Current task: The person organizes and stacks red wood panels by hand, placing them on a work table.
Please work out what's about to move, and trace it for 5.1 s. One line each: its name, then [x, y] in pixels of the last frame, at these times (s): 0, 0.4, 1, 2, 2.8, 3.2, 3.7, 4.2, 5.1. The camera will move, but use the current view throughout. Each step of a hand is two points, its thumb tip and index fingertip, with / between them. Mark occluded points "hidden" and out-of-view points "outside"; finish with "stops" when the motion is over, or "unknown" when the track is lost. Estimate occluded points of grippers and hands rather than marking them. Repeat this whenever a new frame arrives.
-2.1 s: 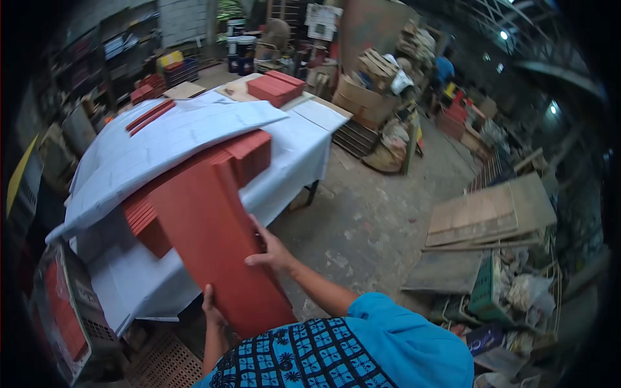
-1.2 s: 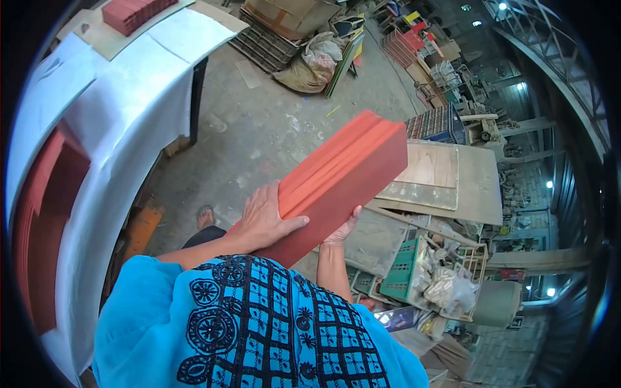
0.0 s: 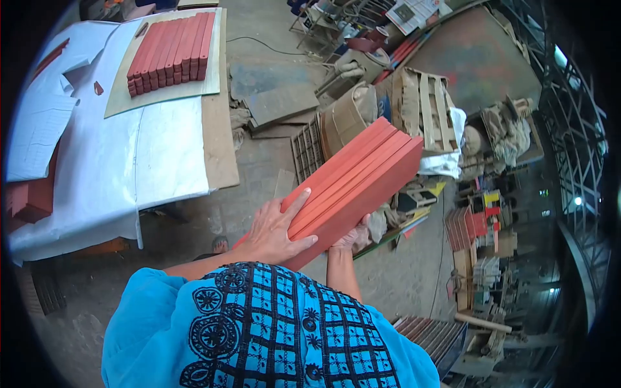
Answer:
stack of long red wood panels: [340, 192] [361, 133] [254, 168] hidden hidden hidden hidden hidden hidden
left hand: [310, 242]/[304, 191] [353, 176]/[342, 137] [291, 239]/[232, 237] outside unknown
right hand: [369, 216]/[355, 191] [383, 155]/[364, 138] [296, 154]/[260, 152] unknown

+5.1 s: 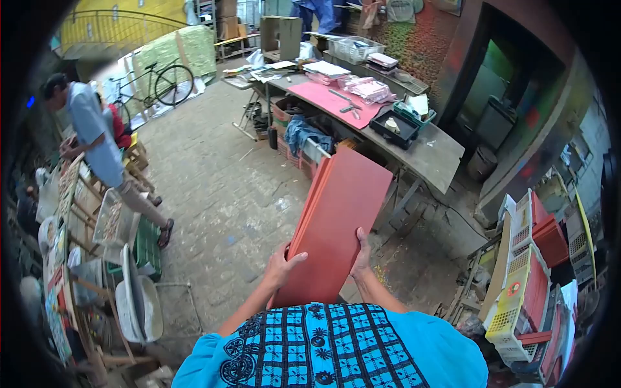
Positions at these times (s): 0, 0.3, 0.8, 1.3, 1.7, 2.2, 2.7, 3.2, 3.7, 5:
stack of long red wood panels: [333, 229] [326, 157] [305, 106] [323, 95] [320, 86] [325, 68] [331, 70] [330, 74] [327, 69] [327, 68]
left hand: [304, 254]/[292, 243] [304, 162]/[294, 159] [285, 99]/[286, 103] [315, 74]/[315, 82] [317, 64]/[317, 71] [322, 52]/[324, 56] [331, 54]/[333, 59] [330, 57]/[328, 62] [320, 56]/[325, 53] [296, 74]/[299, 73]
right hand: [362, 230]/[342, 223] [348, 146]/[333, 147] [318, 93]/[313, 96] [332, 81]/[331, 86] [328, 73]/[326, 80] [325, 56]/[327, 64] [329, 57]/[330, 67] [329, 58]/[329, 68] [328, 56]/[329, 58] [333, 98]/[340, 102]

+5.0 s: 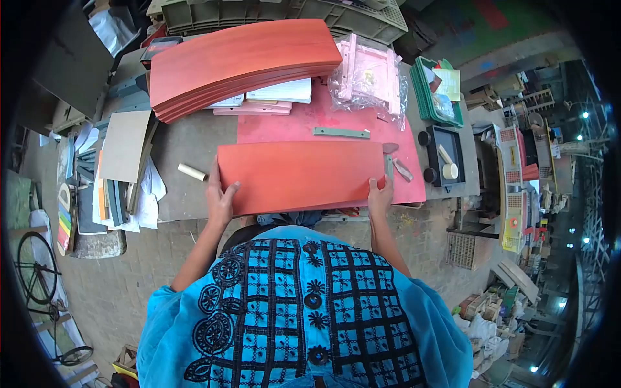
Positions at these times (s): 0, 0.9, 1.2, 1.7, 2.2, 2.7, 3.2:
single long red wood panel: [301, 176] [321, 173] [333, 173] [339, 173] [335, 178] [360, 175] [360, 175]
left hand: [238, 184]/[219, 155] [243, 177]/[222, 161] [209, 163]/[219, 165] [229, 197]/[231, 171] [331, 168]/[323, 144] [381, 180]/[384, 157] [378, 180]/[381, 157]
right hand: [372, 178]/[384, 174] [362, 170]/[376, 160] [396, 153]/[390, 150] [391, 184]/[387, 160] [398, 212]/[400, 203] [412, 327]/[414, 323] [366, 345]/[365, 342]

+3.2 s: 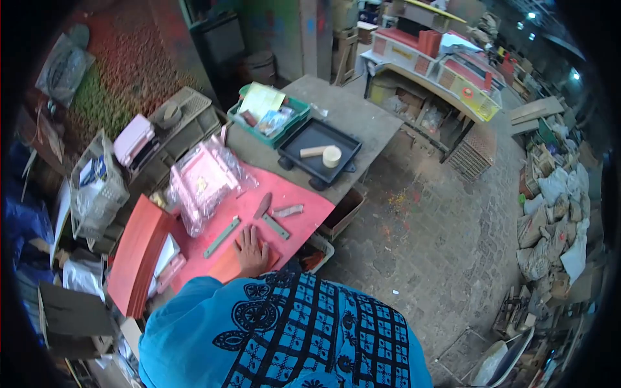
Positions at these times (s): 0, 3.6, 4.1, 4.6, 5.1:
left hand: [266, 245]/[252, 228] [261, 251]/[251, 231] [256, 249]/[246, 232] stops

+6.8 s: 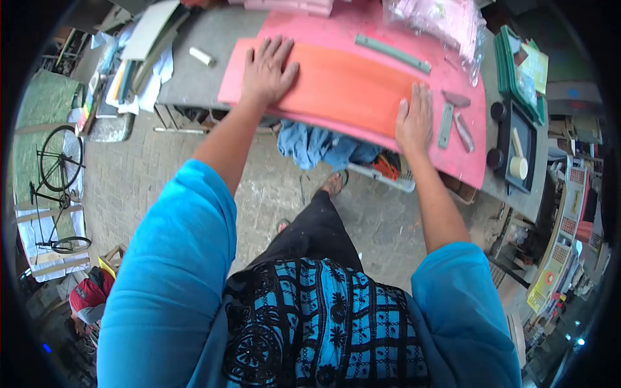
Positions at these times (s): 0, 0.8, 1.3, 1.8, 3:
left hand: [295, 64]/[289, 40] [294, 62]/[286, 36] [294, 62]/[286, 37] [296, 72]/[300, 41] [295, 73]/[304, 44]

